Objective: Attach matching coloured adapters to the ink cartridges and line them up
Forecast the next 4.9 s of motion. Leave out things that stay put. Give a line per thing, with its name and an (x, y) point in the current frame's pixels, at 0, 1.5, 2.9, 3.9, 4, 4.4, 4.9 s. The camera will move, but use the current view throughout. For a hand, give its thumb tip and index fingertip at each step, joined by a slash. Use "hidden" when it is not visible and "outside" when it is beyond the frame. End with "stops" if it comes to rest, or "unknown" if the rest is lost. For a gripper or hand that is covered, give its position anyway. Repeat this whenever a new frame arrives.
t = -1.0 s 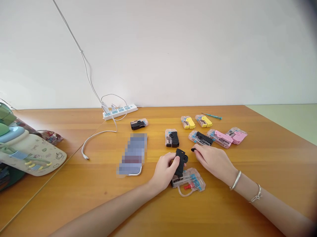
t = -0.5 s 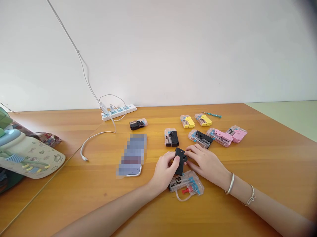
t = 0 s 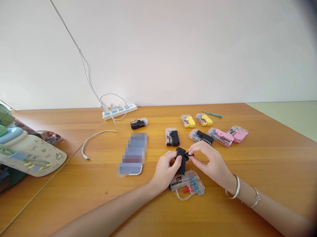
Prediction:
black plastic adapter: (181, 161) (181, 160) (185, 156) (186, 156) (192, 152) (205, 146) (198, 148)
clear plastic cartridge body: (188, 184) (188, 184) (188, 184) (188, 184) (188, 184) (193, 184) (181, 163)
left hand: (181, 156)/(187, 162) (183, 159)/(185, 165) (186, 161)/(189, 160) (187, 162)/(190, 158) (186, 163)/(191, 156) (193, 181)/(196, 173) (181, 155)/(181, 148)
right hand: (192, 155)/(191, 155) (190, 156)/(190, 160) (191, 154)/(189, 151) (188, 158)/(185, 151) (193, 150)/(191, 147) (204, 136)/(197, 141) (202, 137)/(192, 139)

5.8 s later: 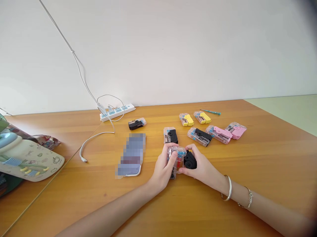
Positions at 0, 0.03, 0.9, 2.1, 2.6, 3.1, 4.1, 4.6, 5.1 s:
black plastic adapter: (190, 161) (190, 161) (189, 165) (191, 165) (192, 160) (191, 155) (195, 141) (193, 141) (191, 141)
clear plastic cartridge body: (176, 161) (176, 161) (178, 163) (179, 166) (181, 163) (184, 158) (189, 144) (188, 145) (186, 143)
black plastic adapter: (174, 136) (174, 136) (174, 136) (174, 136) (174, 136) (174, 136) (178, 157) (181, 157) (176, 154)
clear plastic cartridge body: (167, 134) (167, 134) (167, 134) (167, 134) (167, 134) (167, 134) (174, 144) (178, 146) (186, 151)
left hand: (176, 150)/(178, 148) (176, 150)/(178, 148) (180, 157)/(181, 153) (181, 158)/(183, 154) (181, 156)/(182, 152) (180, 156)/(181, 150) (177, 162)/(184, 153) (181, 166)/(185, 151) (177, 158)/(180, 149)
right hand: (177, 169)/(184, 154) (177, 170)/(184, 154) (178, 180)/(181, 159) (179, 171)/(178, 156) (185, 157)/(183, 147) (185, 155)/(184, 143) (194, 148)/(191, 138) (191, 148)/(190, 140) (190, 149)/(188, 139)

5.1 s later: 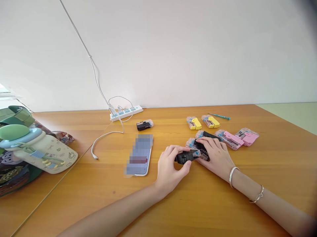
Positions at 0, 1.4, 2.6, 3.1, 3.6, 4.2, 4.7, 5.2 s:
clear plastic cartridge body: (195, 147) (188, 139) stops
black plastic adapter: (184, 157) (196, 165) (194, 161) (201, 153) (195, 157) (198, 157) (206, 151) (201, 154)
clear plastic cartridge body: (195, 155) (187, 159) (187, 152) (188, 159) (183, 166) (186, 168) (187, 162) (197, 192)
left hand: (186, 161)/(189, 153) (186, 156)/(191, 155) (193, 159)/(186, 147) (194, 160)/(190, 152) (185, 151)/(185, 155) (183, 151)/(185, 156) (183, 150)/(187, 153) (201, 178)/(203, 172)
right hand: (198, 153)/(197, 143) (200, 159)/(195, 154) (196, 166)/(193, 139) (207, 147)/(202, 138) (197, 162)/(191, 151) (199, 159)/(198, 151) (208, 153)/(203, 145) (202, 156)/(199, 148)

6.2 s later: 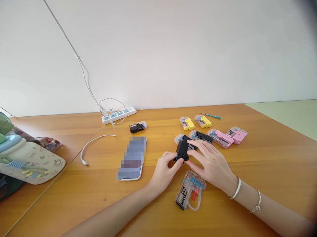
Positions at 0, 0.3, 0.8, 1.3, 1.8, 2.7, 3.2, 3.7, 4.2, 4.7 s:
black plastic adapter: (182, 151) (183, 155) (179, 153) (175, 149) (176, 148) (184, 152) (183, 151) (183, 152) stops
left hand: (182, 158)/(184, 163) (184, 162)/(181, 173) (179, 157)/(180, 169) (174, 152)/(176, 163) (174, 151)/(178, 160) (182, 159)/(186, 164) (181, 158)/(185, 163) (184, 159)/(185, 165) (183, 161)/(183, 167) (182, 162)/(180, 168)
right hand: (189, 159)/(188, 155) (190, 161)/(189, 159) (185, 161)/(187, 163) (184, 154)/(184, 157) (182, 147)/(184, 152) (195, 157)/(193, 160) (190, 162)/(186, 161) (188, 164)/(186, 163) (189, 161)/(191, 160) (187, 161)/(188, 162)

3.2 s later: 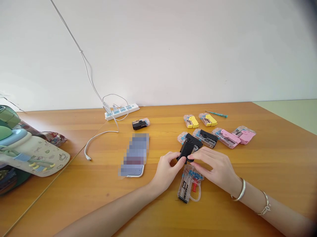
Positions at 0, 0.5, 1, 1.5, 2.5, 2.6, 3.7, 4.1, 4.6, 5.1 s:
black plastic adapter: (186, 150) (187, 151) (186, 152) (186, 153) (193, 153) (194, 158) (185, 162) (182, 161) (184, 160) (185, 160)
left hand: (185, 157)/(188, 162) (187, 159)/(188, 164) (186, 160)/(186, 166) (185, 161)/(183, 167) (186, 161)/(190, 156) (185, 160)/(191, 155) (185, 163)/(186, 168) (182, 161)/(181, 168) (184, 160)/(187, 164) (188, 162)/(189, 164)
right hand: (193, 161)/(189, 160) (192, 163)/(189, 162) (193, 160)/(195, 159) (191, 160)/(192, 161) (196, 157)/(194, 155) (199, 155)/(197, 155) (194, 162)/(194, 162) (188, 159)/(191, 162) (196, 152)/(193, 156) (196, 159)/(191, 158)

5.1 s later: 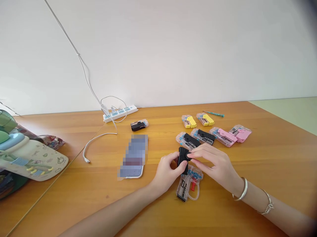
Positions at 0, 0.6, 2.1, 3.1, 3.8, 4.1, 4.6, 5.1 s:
black plastic adapter: (183, 160) (183, 160) (184, 161) (200, 153) (192, 161) (189, 169) (191, 172) (192, 174)
clear plastic cartridge body: (189, 183) (189, 183) (189, 183) (183, 175) (175, 163) (176, 164) (177, 167) (177, 168)
left hand: (186, 161)/(187, 163) (185, 161)/(184, 167) (187, 164)/(188, 164) (189, 168)/(188, 161) (176, 151)/(177, 149) (178, 152)/(179, 151) (181, 154)/(182, 154) (184, 159)/(185, 158)
right hand: (194, 158)/(189, 157) (191, 159)/(192, 158) (189, 161)/(189, 157) (194, 150)/(197, 145) (187, 163)/(181, 153) (184, 175)/(178, 164) (186, 177)/(178, 167) (187, 178)/(176, 163)

